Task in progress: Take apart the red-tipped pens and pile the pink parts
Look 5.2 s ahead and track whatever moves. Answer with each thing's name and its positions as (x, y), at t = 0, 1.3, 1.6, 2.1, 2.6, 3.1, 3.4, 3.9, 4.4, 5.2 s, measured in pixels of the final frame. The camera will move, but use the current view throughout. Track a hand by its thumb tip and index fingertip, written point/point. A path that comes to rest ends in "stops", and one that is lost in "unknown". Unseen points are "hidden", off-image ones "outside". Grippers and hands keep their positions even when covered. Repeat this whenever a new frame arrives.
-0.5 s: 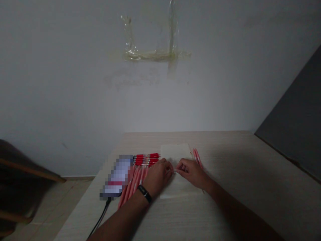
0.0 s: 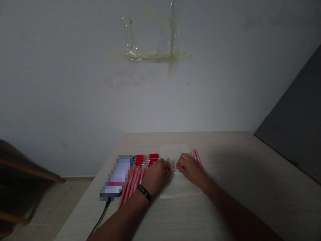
left hand: (168, 171)/(170, 172) (170, 177)/(171, 166) (169, 179)/(171, 166) (162, 160)/(162, 158) (163, 158)/(162, 162) (162, 159)/(163, 156) (162, 159)/(163, 154) (162, 159)/(163, 155) (163, 160)/(164, 155) (171, 177)/(173, 172)
right hand: (177, 168)/(178, 168) (179, 171)/(179, 170) (183, 166)/(183, 167) (194, 155)/(196, 158) (193, 156)/(199, 162) (192, 156)/(200, 162) (192, 156)/(199, 162) (192, 156)/(196, 161) (192, 158)/(193, 160) (179, 172)/(179, 172)

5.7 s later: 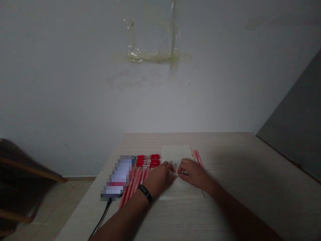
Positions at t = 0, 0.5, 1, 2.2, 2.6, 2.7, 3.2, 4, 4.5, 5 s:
pink pen front barrel: (167, 171) (167, 171) (167, 171) (167, 171) (167, 171) (167, 171) (167, 171) (167, 171) (170, 169) (174, 167)
left hand: (172, 178)/(175, 172) (169, 172)/(170, 173) (168, 172)/(170, 174) (169, 170)/(171, 171) (173, 170)/(173, 172) (172, 170)/(173, 172) (173, 171)/(174, 171) (164, 169)/(164, 165) (171, 167)/(169, 164) (171, 169)/(175, 167)
right hand: (180, 175)/(179, 175) (179, 172)/(179, 172) (179, 171)/(179, 172) (180, 169)/(181, 170) (179, 170)/(179, 171) (179, 171)/(178, 171) (178, 171)/(176, 171) (184, 165)/(186, 166) stops

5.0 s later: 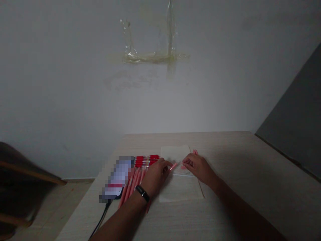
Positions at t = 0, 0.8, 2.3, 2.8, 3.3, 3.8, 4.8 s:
pink pen front barrel: (173, 167) (170, 165) (170, 169) (169, 172) (168, 173) (167, 173) hidden
white pen refill: (183, 175) (183, 175) (180, 172) (179, 168) (177, 167) (177, 169) (178, 170)
left hand: (170, 170)/(173, 168) (168, 169)/(172, 165) (170, 169)/(171, 168) (170, 173)/(173, 174) stops
right hand: (184, 164)/(185, 165) (186, 163)/(182, 160) (189, 173)/(190, 174) (185, 170)/(185, 169) (190, 173)/(190, 174) (187, 167)/(188, 168) (188, 174)/(183, 164)

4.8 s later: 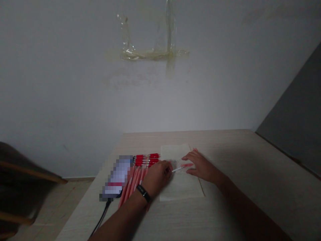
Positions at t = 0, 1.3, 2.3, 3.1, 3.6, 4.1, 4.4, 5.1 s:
pink pen front barrel: hidden hidden (175, 171) (174, 172) (170, 165) stops
pink pen rear barrel: (187, 165) (187, 162) (182, 169) (183, 166) (184, 161) (186, 159) stops
white pen refill: (178, 169) (176, 167) hidden (175, 162) (179, 158) stops
left hand: (168, 172)/(171, 173) (168, 171)/(169, 173) (171, 175)/(174, 172) (175, 171)/(173, 157) (169, 168)/(170, 165) (166, 170)/(169, 169) (168, 168)/(169, 167) (168, 167)/(171, 162)
right hand: (188, 173)/(183, 162) (189, 162)/(188, 162) (179, 172)/(178, 172) (183, 166)/(182, 166) (184, 163)/(184, 163) (186, 160)/(186, 160) (187, 160)/(186, 161) (191, 159)/(188, 159)

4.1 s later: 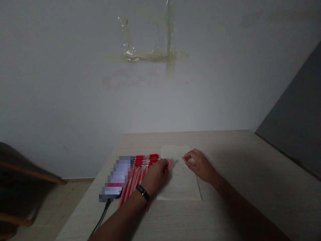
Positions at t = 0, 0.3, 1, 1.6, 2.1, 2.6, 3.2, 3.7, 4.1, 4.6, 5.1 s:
pink pen front barrel: (170, 165) (168, 164) (169, 163) (173, 167) (172, 166) (173, 167) (173, 167) (173, 168) (175, 170) (171, 167) (170, 167)
pink pen rear barrel: (185, 159) (185, 160) (187, 158) (184, 164) (184, 162) (183, 164) (183, 164) (183, 165) (185, 163) (157, 160) (156, 160)
left hand: (166, 171)/(169, 170) (167, 169)/(169, 167) (167, 168)/(171, 163) (167, 170)/(174, 166) (167, 169)/(174, 165) (167, 169)/(175, 165) (167, 169)/(175, 165) (167, 170)/(176, 167) (172, 174)/(173, 172) (176, 168)/(171, 167) (176, 168)/(171, 168)
right hand: (185, 161)/(185, 161) (187, 161)/(186, 161) (190, 160)/(187, 160) (187, 164)/(183, 164) (186, 165)/(186, 161) (186, 163)/(188, 165) (186, 163)/(189, 167) (185, 164)/(189, 166) (186, 161)/(186, 162) (186, 173)/(183, 167) (180, 172)/(179, 172)

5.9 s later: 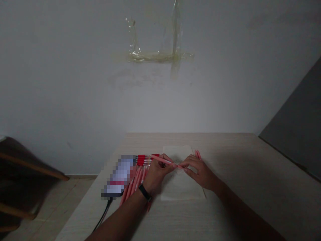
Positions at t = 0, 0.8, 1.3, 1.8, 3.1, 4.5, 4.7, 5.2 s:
pink pen front barrel: (172, 164) (172, 165) (178, 166) (181, 165) (193, 162) (179, 161) stops
pink pen rear barrel: (158, 158) (160, 158) (164, 161) (196, 158) (199, 153) (166, 157) stops
left hand: (178, 165)/(172, 166) (179, 168)/(174, 167) (176, 165)/(173, 163) (179, 168)/(176, 169) (173, 184)/(177, 171) (172, 159)/(174, 158) (169, 156)/(172, 155) (170, 157)/(174, 156)
right hand: (183, 170)/(181, 169) (183, 174)/(182, 174) (183, 170)/(184, 170) (193, 160)/(189, 161) (193, 155)/(197, 163) (186, 164)/(184, 163) (189, 161)/(187, 161) (189, 161)/(187, 162)

